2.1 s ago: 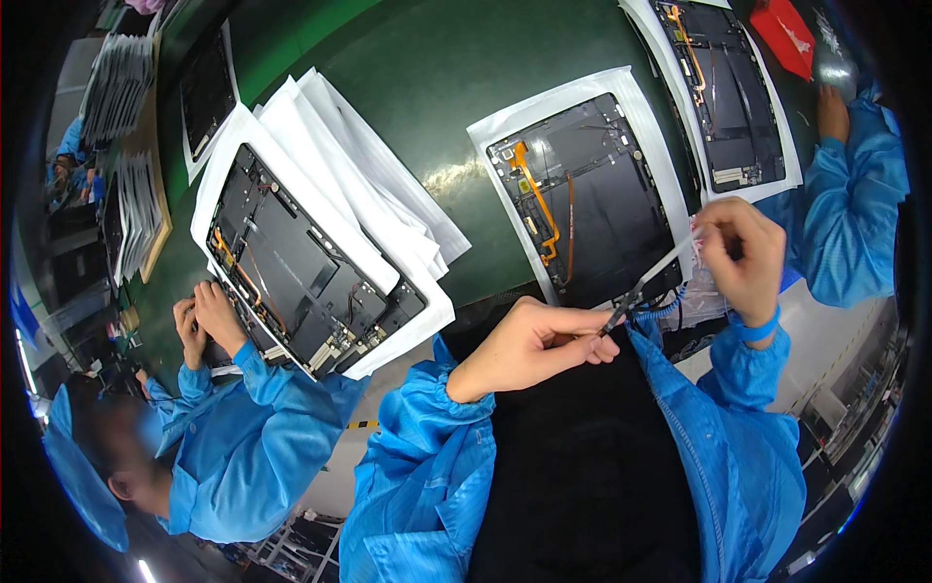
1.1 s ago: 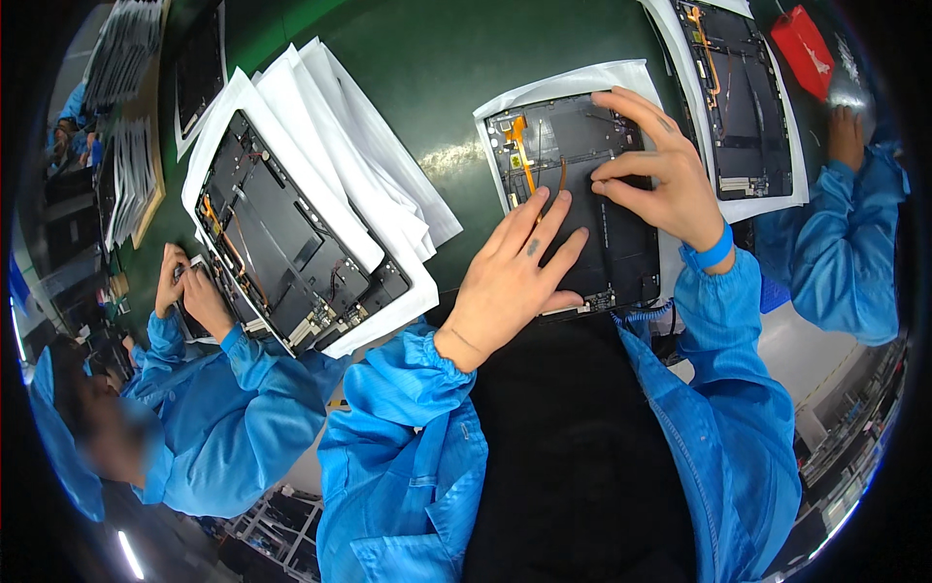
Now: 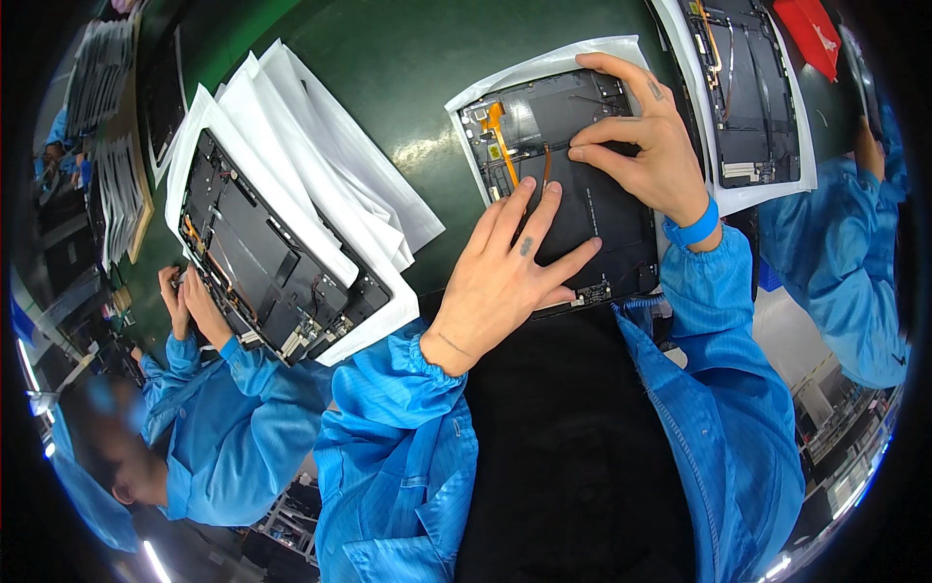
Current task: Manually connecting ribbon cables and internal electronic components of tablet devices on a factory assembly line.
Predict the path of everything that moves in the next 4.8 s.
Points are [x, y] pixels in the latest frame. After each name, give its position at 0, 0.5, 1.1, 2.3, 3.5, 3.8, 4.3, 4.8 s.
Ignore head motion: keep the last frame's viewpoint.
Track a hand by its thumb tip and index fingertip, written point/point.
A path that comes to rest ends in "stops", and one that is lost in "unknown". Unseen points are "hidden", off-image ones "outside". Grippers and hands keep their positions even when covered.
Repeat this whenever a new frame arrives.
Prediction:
black tablet chassis on white foam sheet: [565, 187] [565, 187] [564, 190] [257, 241] stops
black tablet chassis on white foam sheet: [747, 90] [747, 90] [747, 90] [794, 88] [547, 186] stops
left hand: [564, 298]/[598, 244] [577, 272]/[593, 206] [538, 287]/[551, 265] [298, 340]/[269, 305] [541, 246]/[577, 252] [562, 259]/[574, 248] [558, 263]/[574, 244] [551, 272]/[563, 257]
right hand: [583, 151]/[584, 140] [581, 147]/[583, 131] [602, 156]/[606, 123] [798, 216]/[797, 214] [569, 242]/[572, 231] [577, 265]/[572, 253] [577, 250]/[571, 246] [721, 241]/[724, 237]

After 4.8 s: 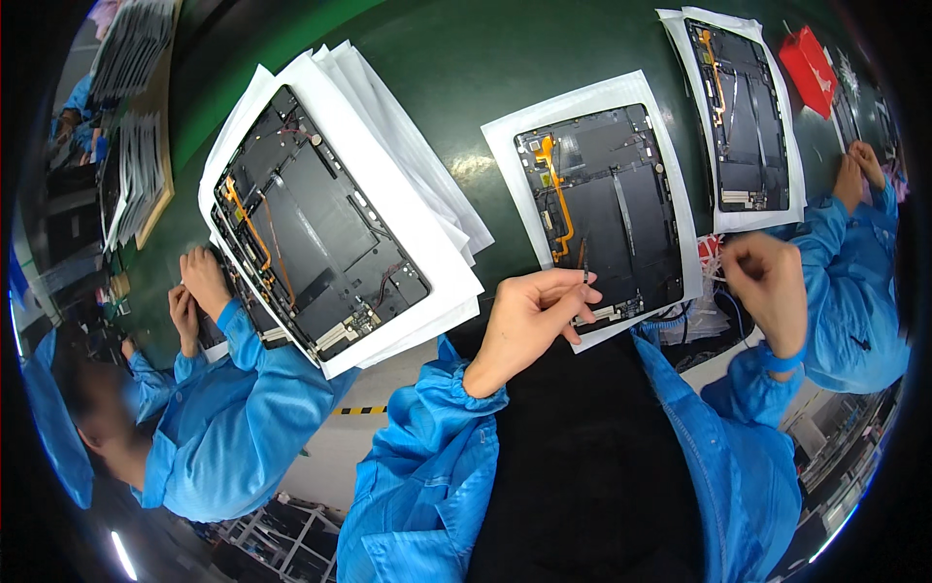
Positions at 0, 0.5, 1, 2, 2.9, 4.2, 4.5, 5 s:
left hand: [582, 288]/[591, 276] [582, 271]/[576, 250] [569, 277]/[581, 241] [580, 250]/[592, 208] [620, 286]/[633, 271] [590, 376]/[622, 359] [622, 362]/[634, 341] [592, 325]/[615, 264]
right hand: [728, 264]/[730, 259] [602, 259]/[596, 246] [599, 186]/[600, 179] [601, 184]/[600, 173] [637, 296]/[642, 282] [766, 296]/[772, 283] [652, 336]/[652, 323] [624, 174]/[625, 164]

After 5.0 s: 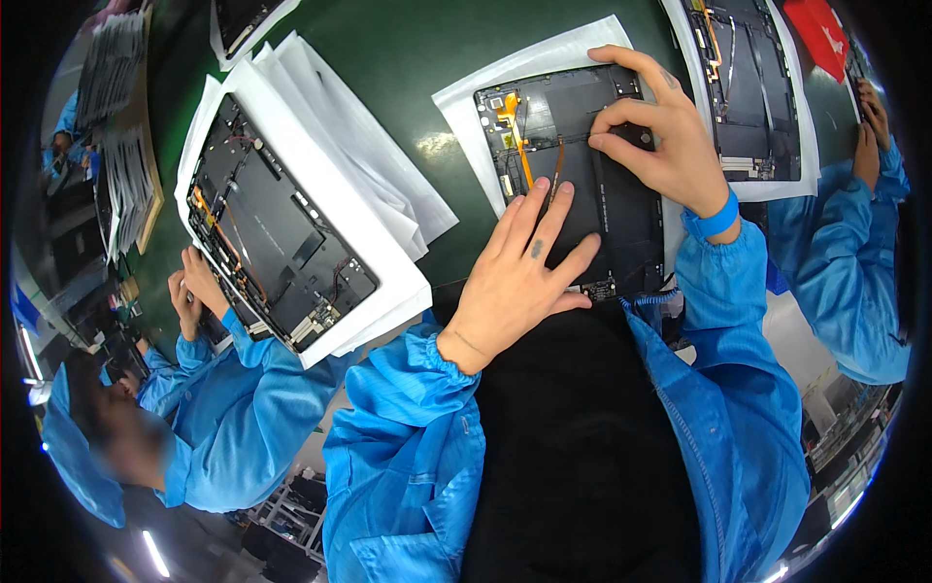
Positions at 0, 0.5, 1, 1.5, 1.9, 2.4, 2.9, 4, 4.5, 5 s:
black tablet chassis on white foam sheet: [577, 181] [574, 180] [574, 180] [574, 180] [574, 180] [574, 186] [391, 213] [276, 223] stops
black tablet chassis on white foam sheet: [748, 87] [748, 87] [748, 87] [748, 87] [748, 87] [748, 87] [748, 87] [775, 92] [626, 178] [584, 193]
left hand: [578, 305]/[600, 240] [578, 307]/[613, 259] [579, 307]/[611, 259] [585, 277]/[599, 230] [579, 222]/[571, 182] [540, 272]/[559, 255] [341, 384]/[286, 288] [740, 102]/[757, 112] [596, 253]/[592, 205] [538, 285]/[540, 279]
right hand: [604, 140]/[605, 128] [598, 134]/[599, 125] [596, 134]/[598, 125] [596, 126]/[591, 103] [592, 131]/[584, 81] [712, 210]/[720, 192] [742, 187]/[735, 175] [766, 220]/[759, 207] [694, 220]/[699, 196] [593, 165]/[595, 151]

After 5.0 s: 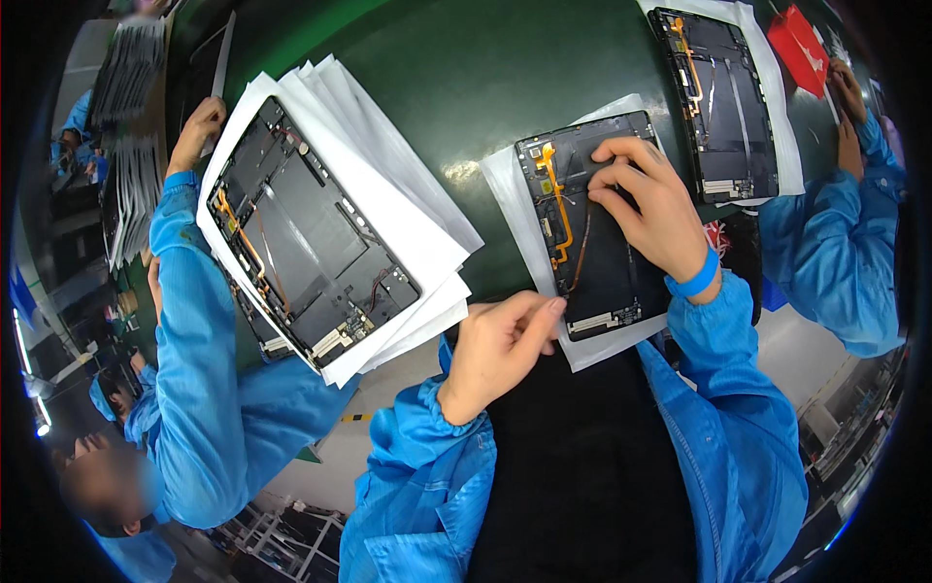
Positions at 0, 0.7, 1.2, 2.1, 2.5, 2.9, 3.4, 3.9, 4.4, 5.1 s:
left hand: [555, 303]/[554, 300] [590, 290]/[599, 275] [588, 295]/[601, 280] [586, 280]/[581, 259] [566, 289]/[578, 255] [567, 290]/[583, 254] [581, 268]/[592, 222] [586, 253]/[593, 219] [616, 300]/[628, 287] [603, 353]/[631, 338]
right hand: [603, 192]/[604, 179] [607, 285]/[603, 268] [607, 270]/[609, 264] [606, 261]/[606, 251] [602, 200]/[605, 190] [598, 196]/[602, 189] [599, 196]/[602, 187] [621, 193]/[626, 181] [629, 293]/[631, 279] [717, 248]/[712, 243]

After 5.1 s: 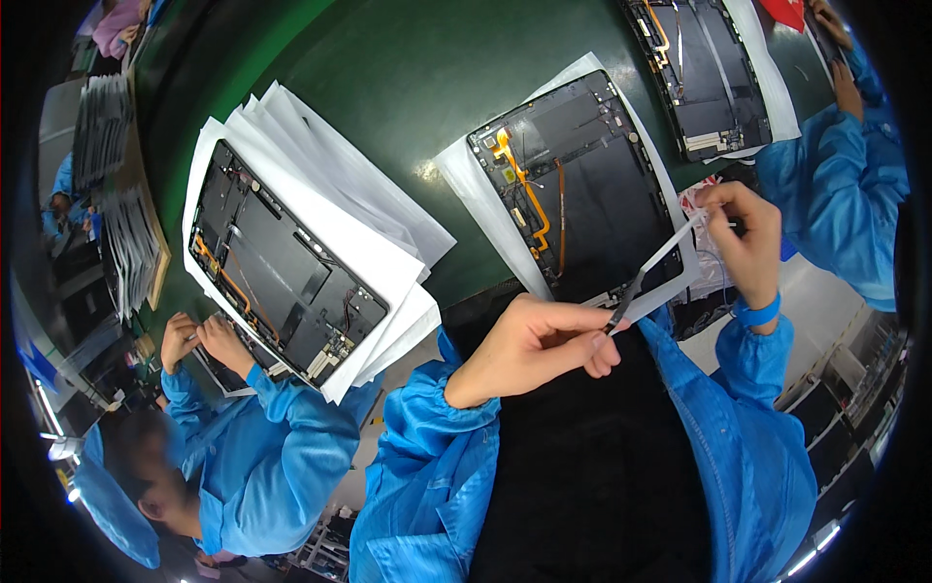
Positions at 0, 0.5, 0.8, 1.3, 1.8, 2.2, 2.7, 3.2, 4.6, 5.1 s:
black tablet chassis on white foam sheet: [574, 189] [574, 189] [575, 189] [563, 192] [562, 191] [562, 191] [562, 191] [567, 204] [294, 258] [294, 258]
left hand: [596, 339]/[625, 319] [611, 355]/[632, 348] [607, 276]/[588, 210] [581, 287]/[597, 259] [572, 281]/[605, 264] [580, 272]/[593, 237] [577, 205]/[569, 156] [521, 284]/[538, 272] [543, 460]/[529, 431] [702, 78]/[706, 64]
right hand: [712, 208]/[707, 203] [641, 347]/[632, 332] [608, 174]/[605, 159] [578, 148]/[575, 138] [577, 145]/[576, 139] [577, 146]/[575, 138] [575, 133]/[565, 103] [577, 151]/[561, 112] [743, 153]/[740, 149] [773, 159]/[771, 159]

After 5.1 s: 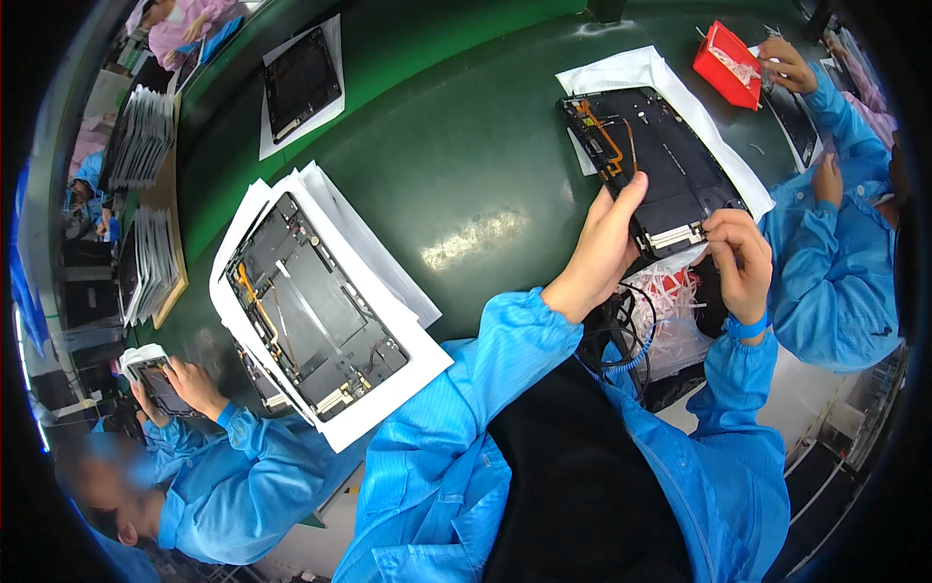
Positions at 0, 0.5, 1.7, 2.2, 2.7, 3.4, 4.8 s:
black tablet chassis on white foam sheet: [655, 168] [588, 222] [716, 142] [637, 229] [539, 299] [523, 301] [523, 301]
black tablet chassis on white foam sheet: hidden [691, 146] [639, 137] [639, 147] [640, 157] stops
left hand: [642, 180]/[653, 165] [573, 283]/[562, 241] [604, 168]/[616, 180] [566, 184]/[568, 176] [515, 314]/[501, 294] [518, 329]/[551, 341] [531, 373]/[541, 376]
right hand: [714, 237]/[711, 237] [675, 240]/[677, 204] [764, 172]/[751, 167] [710, 216]/[699, 210] [589, 270]/[585, 240] [543, 332]/[541, 323] [626, 330]/[611, 318]

